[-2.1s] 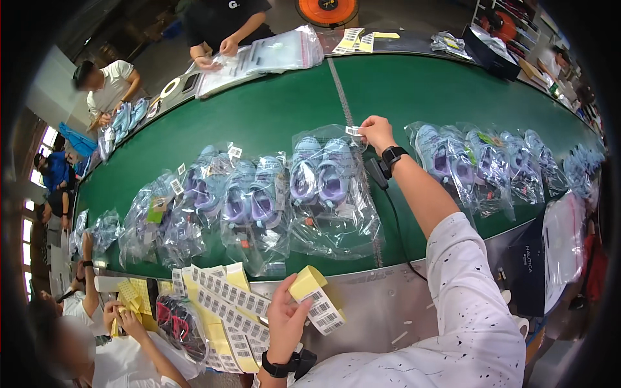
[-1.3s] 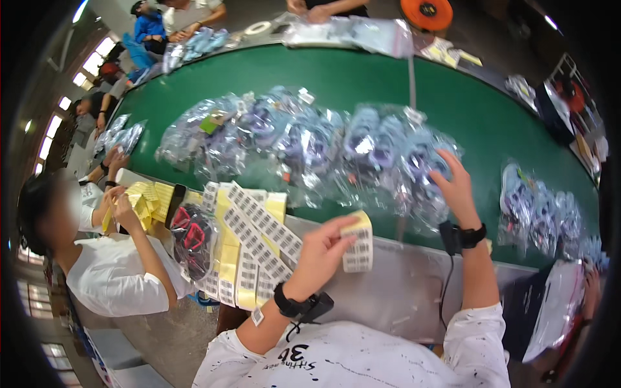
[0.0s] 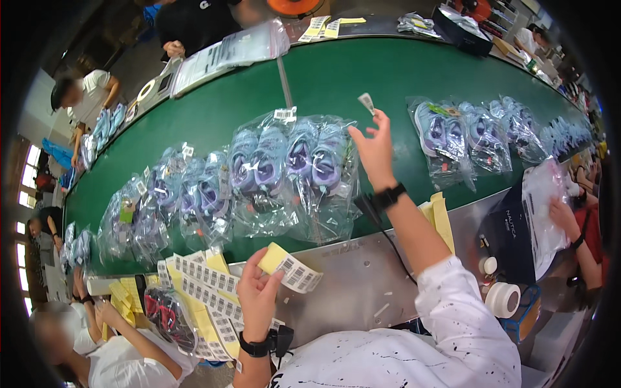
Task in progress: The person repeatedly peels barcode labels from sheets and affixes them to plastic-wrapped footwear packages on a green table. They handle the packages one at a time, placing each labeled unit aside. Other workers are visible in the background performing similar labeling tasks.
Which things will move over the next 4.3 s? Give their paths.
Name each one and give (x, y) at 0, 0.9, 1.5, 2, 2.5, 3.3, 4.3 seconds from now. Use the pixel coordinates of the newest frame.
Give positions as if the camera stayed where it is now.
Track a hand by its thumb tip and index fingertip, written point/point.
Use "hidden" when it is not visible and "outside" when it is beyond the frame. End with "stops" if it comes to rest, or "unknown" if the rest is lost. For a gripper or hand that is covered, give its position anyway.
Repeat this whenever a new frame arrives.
yellow-backed barcode label strip: (290, 269) (306, 271) (308, 268) (325, 257) (339, 266) (354, 268) (340, 258)
bagged blue shoes with green tag: (441, 136) (441, 136) (435, 130) (404, 141) stops
small barcode label: (367, 102) (364, 119) (370, 120) stops
left hand: (281, 274)/(267, 251) (294, 274)/(280, 252) (291, 268)/(277, 248) (313, 261)/(310, 248) (322, 260)/(321, 248) (337, 266)/(338, 255) (336, 262)/(316, 237)
right hand: (349, 134)/(371, 118) (357, 120)/(360, 121) (442, 116)/(444, 113) (340, 224)/(337, 213) (345, 249)/(342, 240) (353, 255)/(356, 249) (409, 103)/(412, 94)

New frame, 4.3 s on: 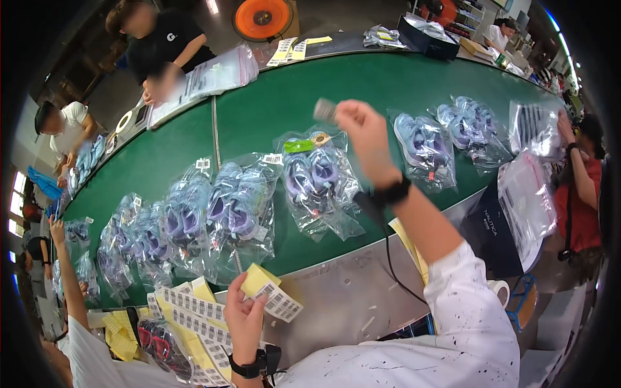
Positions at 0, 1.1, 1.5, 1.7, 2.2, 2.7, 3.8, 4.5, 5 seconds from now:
yellow-backed barcode label strip: (272, 294) (292, 288) (304, 285) (305, 284) (317, 274) (338, 272) (336, 276) (338, 273) (345, 269)
bagged pair of blue shoes: (423, 145) (423, 145) (423, 145) (423, 145) (380, 158) (374, 158) stops
small barcode label: (325, 110) (340, 129) (356, 123) (345, 127) stops
small barcode label: hidden hidden hidden hidden hidden hidden (393, 115) (388, 129) (386, 132)
left hand: (266, 298)/(248, 274) (284, 291)/(267, 269) (294, 290)/(276, 266) (297, 288)/(277, 264) (301, 273)/(292, 256) (327, 268)/(322, 255) (328, 276)/(311, 253) (333, 274)/(314, 254) (335, 271)/(313, 250)
right hand: (337, 126)/(341, 115) (336, 130)/(339, 129) (353, 122)/(358, 108) (411, 115)/(412, 111) (367, 158)/(364, 141) (344, 252)/(343, 248) (385, 132)/(393, 120) (390, 126)/(387, 129) (434, 121)/(436, 115)

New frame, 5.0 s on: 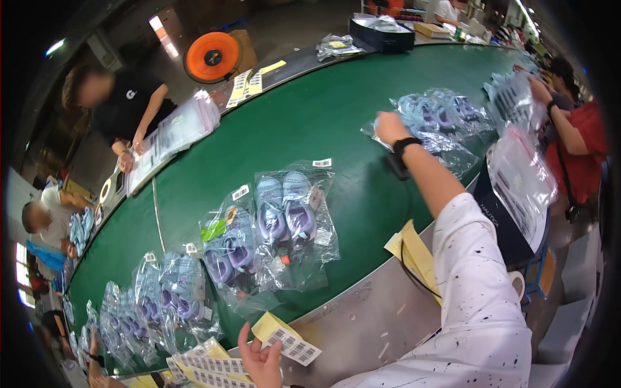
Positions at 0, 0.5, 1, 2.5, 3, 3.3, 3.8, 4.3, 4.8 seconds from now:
yellow-backed barcode label strip: (286, 340) (283, 330) (296, 345) (315, 320) (310, 322) (316, 324) (320, 338) (314, 310) (317, 307)
bagged pair of blue shoes: (412, 138) (391, 145) (323, 199) stops
bagged pair of blue shoes: (432, 112) (432, 112) (432, 112) (432, 112) (421, 125) (382, 165) stops
left hand: (275, 345)/(250, 327) (263, 338)/(251, 324) (267, 340)/(259, 328) (304, 325)/(291, 307) (297, 328)/(281, 314) (294, 320)/(284, 310) (296, 332)/(290, 325) (318, 327)/(294, 309) (326, 323)/(304, 305)
right hand: (375, 129)/(377, 121) (365, 149)/(364, 142) (283, 328)/(288, 323) (355, 151)/(363, 142) (403, 134)/(402, 130) (314, 196)/(312, 194) (313, 322)/(312, 318) (335, 323)/(334, 317) (386, 131)/(395, 113)

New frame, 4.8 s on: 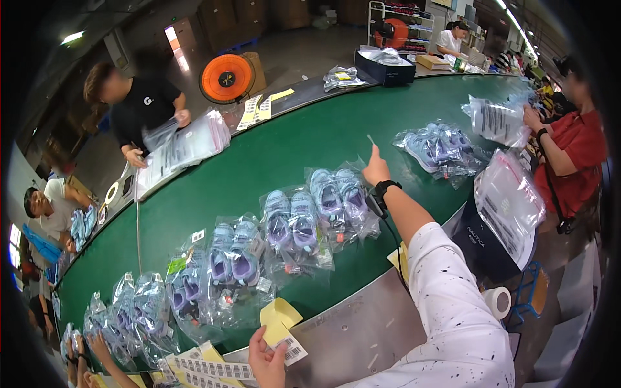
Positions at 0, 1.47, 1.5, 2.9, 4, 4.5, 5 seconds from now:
yellow-backed barcode label strip: (280, 329) (292, 319) (295, 317) (301, 310) stops
bagged pair of blue shoes: (429, 152) (421, 155) (424, 153) (377, 192) (377, 192) (377, 192) (368, 200)
small barcode label: (371, 140) (362, 169) (362, 169) hidden hidden hidden hidden
left hand: (287, 345)/(268, 325) (300, 327)/(283, 311) (301, 327)/(286, 312) (308, 318)/(292, 299) (304, 319)/(287, 305) (307, 319)/(287, 306) (311, 322)/(292, 309)
right hand: (373, 164)/(382, 146) (408, 146)/(410, 144) (416, 151)/(417, 150) (318, 306)/(319, 303) (398, 171)/(399, 174) (393, 173)/(399, 168) (370, 181)/(375, 181)

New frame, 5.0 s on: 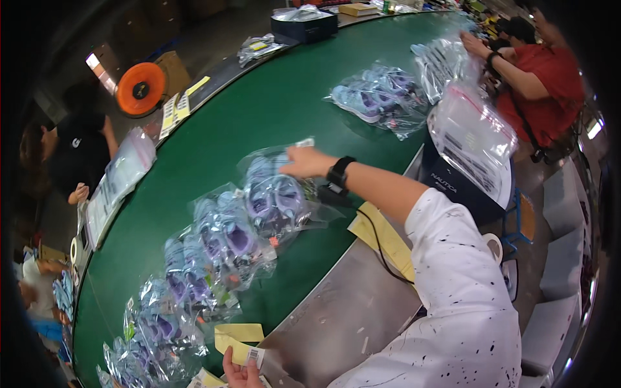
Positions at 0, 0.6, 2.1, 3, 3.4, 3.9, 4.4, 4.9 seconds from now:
yellow-backed barcode label strip: (240, 344) (245, 334) (254, 336) (283, 329) (282, 326) (294, 322) (310, 359) outside
bagged pair of blue shoes: (278, 197) (266, 200) stops
bagged pair of blue shoes: (363, 101) (366, 101) (310, 179) stops
small barcode label: (305, 144) (292, 138) hidden hidden hidden hidden hidden hidden
small barcode label: hidden hidden (263, 337) (285, 179) (341, 117) (330, 131) hidden hidden
left hand: (254, 357)/(232, 346) (246, 349)/(226, 340) (258, 343)/(248, 333) (278, 328)/(257, 312) (282, 331)/(266, 317) (296, 322)/(280, 307) (326, 369)/(326, 364) outside
right hand: (285, 165)/(293, 161) (362, 119)/(362, 117) (268, 328)/(265, 327) (310, 164)/(307, 167) (345, 116)/(344, 118) (336, 128)/(335, 130) (346, 117)/(344, 105) (355, 109)/(330, 97)

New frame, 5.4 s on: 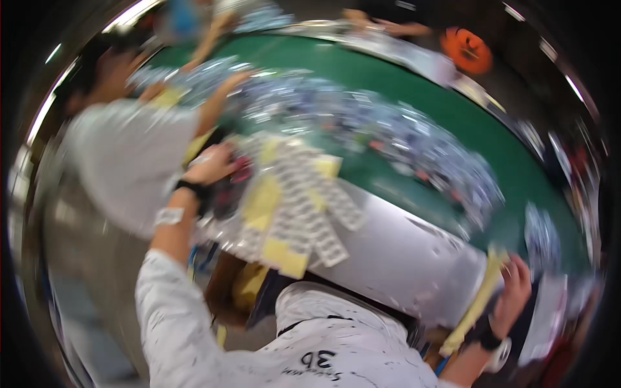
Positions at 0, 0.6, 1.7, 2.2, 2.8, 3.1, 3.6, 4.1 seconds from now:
bagged black and red shoes: (229, 179) (191, 184) (424, 256) (419, 261) stops
banded bundle of yellow label strips: (475, 303) (486, 291) (477, 313) (462, 307) (456, 309) (457, 306) (460, 304) (462, 301)
left hand: (236, 162)/(230, 157) (207, 155)/(209, 149) (412, 285)/(421, 283) (446, 333)/(447, 317) (438, 323)/(436, 320) (439, 321)/(438, 319) (442, 330)/(441, 321) (441, 319)/(437, 315)
right hand: (514, 266)/(513, 258) (478, 300)/(488, 297) (482, 319)/(480, 307) (465, 315)/(464, 313) (458, 323)/(454, 318) (457, 321)/(452, 317) (457, 318)/(455, 317) (465, 316)/(458, 316)

